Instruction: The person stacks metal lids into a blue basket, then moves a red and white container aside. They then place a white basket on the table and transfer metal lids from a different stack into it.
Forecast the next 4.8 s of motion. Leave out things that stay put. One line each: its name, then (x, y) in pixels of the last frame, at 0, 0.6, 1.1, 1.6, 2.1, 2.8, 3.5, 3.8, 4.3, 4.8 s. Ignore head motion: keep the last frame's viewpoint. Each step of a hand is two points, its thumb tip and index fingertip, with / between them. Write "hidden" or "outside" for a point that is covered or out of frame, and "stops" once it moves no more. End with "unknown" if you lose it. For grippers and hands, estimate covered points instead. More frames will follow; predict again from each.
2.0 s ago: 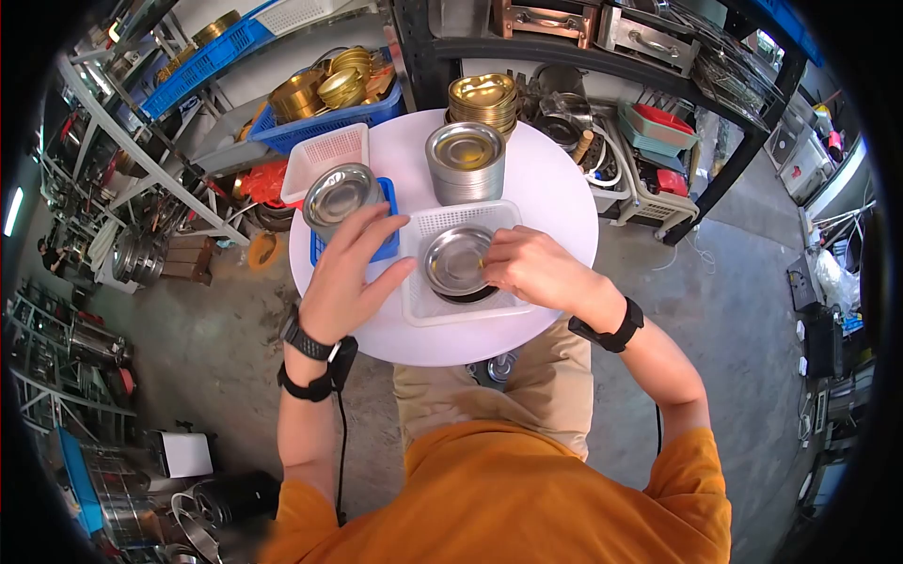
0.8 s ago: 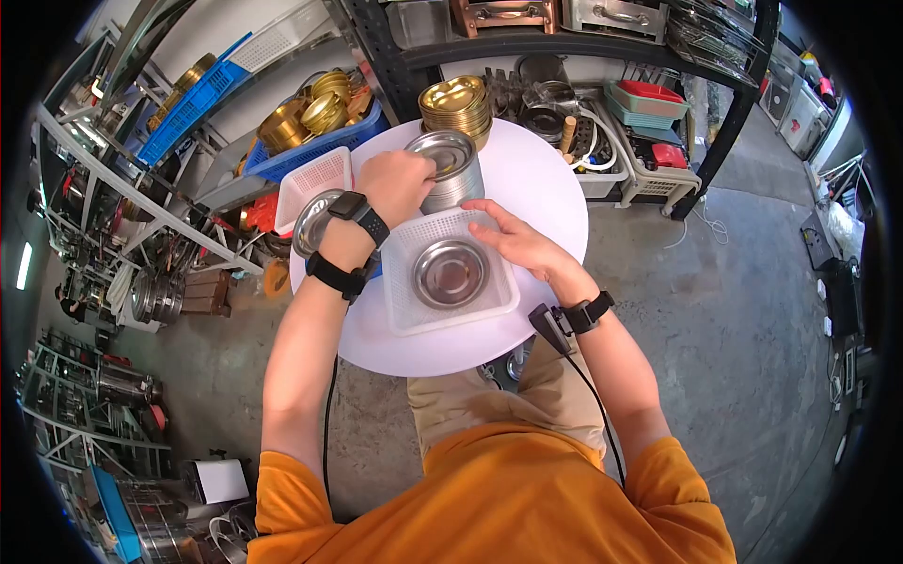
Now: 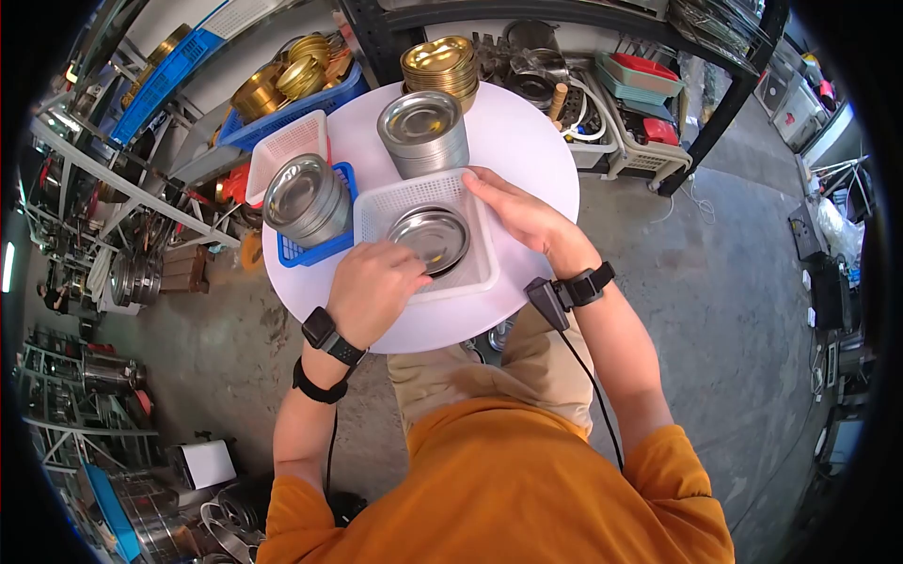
round silver metal lid: (419, 118) (419, 118) (419, 118) (423, 115) (420, 189) (432, 249) (432, 249) (432, 249) (432, 249) hidden
round silver metal lid: hidden hidden hidden hidden (420, 118) (420, 118) (420, 118) (422, 116) (422, 214) (433, 244)
left hand: (421, 281)/(415, 271) (432, 288)/(419, 273) (415, 152)/(415, 147) (413, 147)/(413, 142) (411, 233)/(410, 225) (429, 257)/(414, 232) (419, 149)/(413, 149) (421, 146)/(416, 142) (412, 252)/(409, 241) (432, 280)/(417, 258)
right hand: (465, 172)/(461, 174) (459, 198)/(460, 175) (467, 195)/(460, 176) (464, 197)/(457, 177) (485, 163)/(455, 178) (461, 187)/(458, 187) (467, 190)/(461, 187) (465, 189)/(460, 186) (477, 174)/(462, 187) (469, 182)/(472, 187)

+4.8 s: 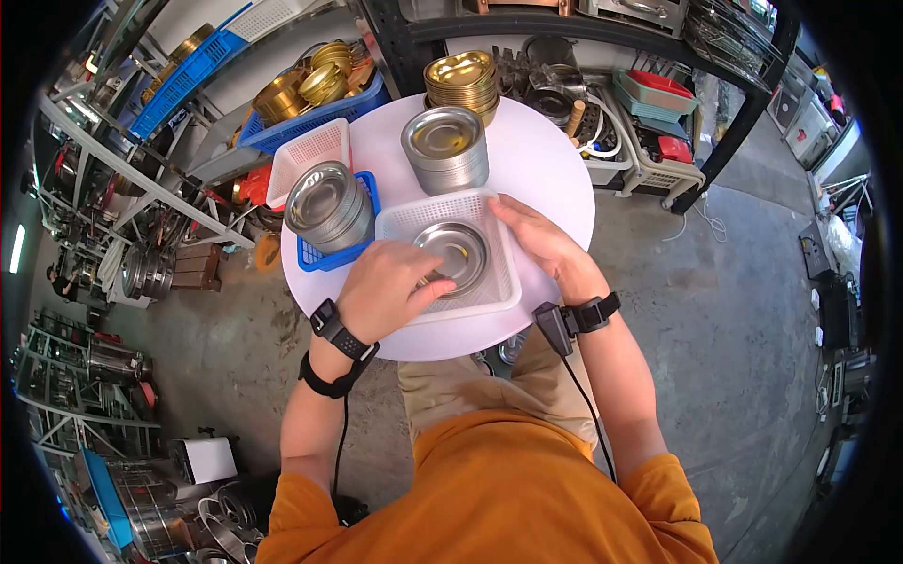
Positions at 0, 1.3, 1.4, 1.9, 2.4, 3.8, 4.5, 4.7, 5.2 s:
round silver metal lid: (443, 134) (449, 158) (449, 178) (450, 255) (457, 260) (457, 260) hidden hidden hidden
round silver metal lid: hidden (447, 132) (447, 132) (447, 132) (447, 132) (446, 239) (443, 256) stops
left hand: (450, 291)/(436, 269) (435, 185)/(432, 175) (436, 216)/(432, 205) (445, 296)/(434, 282) (443, 223)/(433, 204) (441, 273)/(435, 264) (446, 291)/(438, 288) stops
right hand: (488, 197)/(491, 201) (495, 191)/(488, 196) (499, 188)/(487, 196) (494, 192)/(487, 197) (487, 208)/(483, 199) (496, 180)/(488, 182) (470, 157)/(463, 155) (467, 157)/(464, 153) (465, 153)/(465, 145)

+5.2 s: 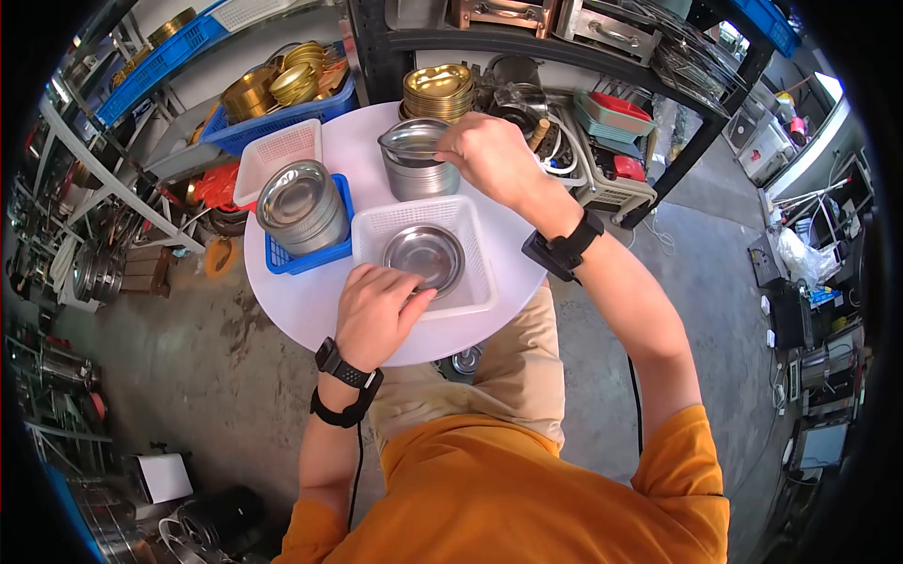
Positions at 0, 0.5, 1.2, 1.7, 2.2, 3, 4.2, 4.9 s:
round silver metal lid: (416, 138) (412, 211) (422, 259) (422, 259) (422, 259) (422, 259) hidden hidden
round silver metal lid: hidden (418, 144) (418, 144) (418, 144) (414, 145) (414, 144) (411, 250) (417, 259)
left hand: (428, 292)/(419, 287) (424, 291)/(363, 220) (420, 290)/(404, 279) stops
right hand: (448, 161)/(448, 154) (455, 232)/(453, 220) (442, 224)/(441, 215) (458, 168)/(447, 166) (446, 164)/(440, 155) (443, 168)/(437, 160) (447, 287)/(443, 278) (451, 167)/(438, 158)

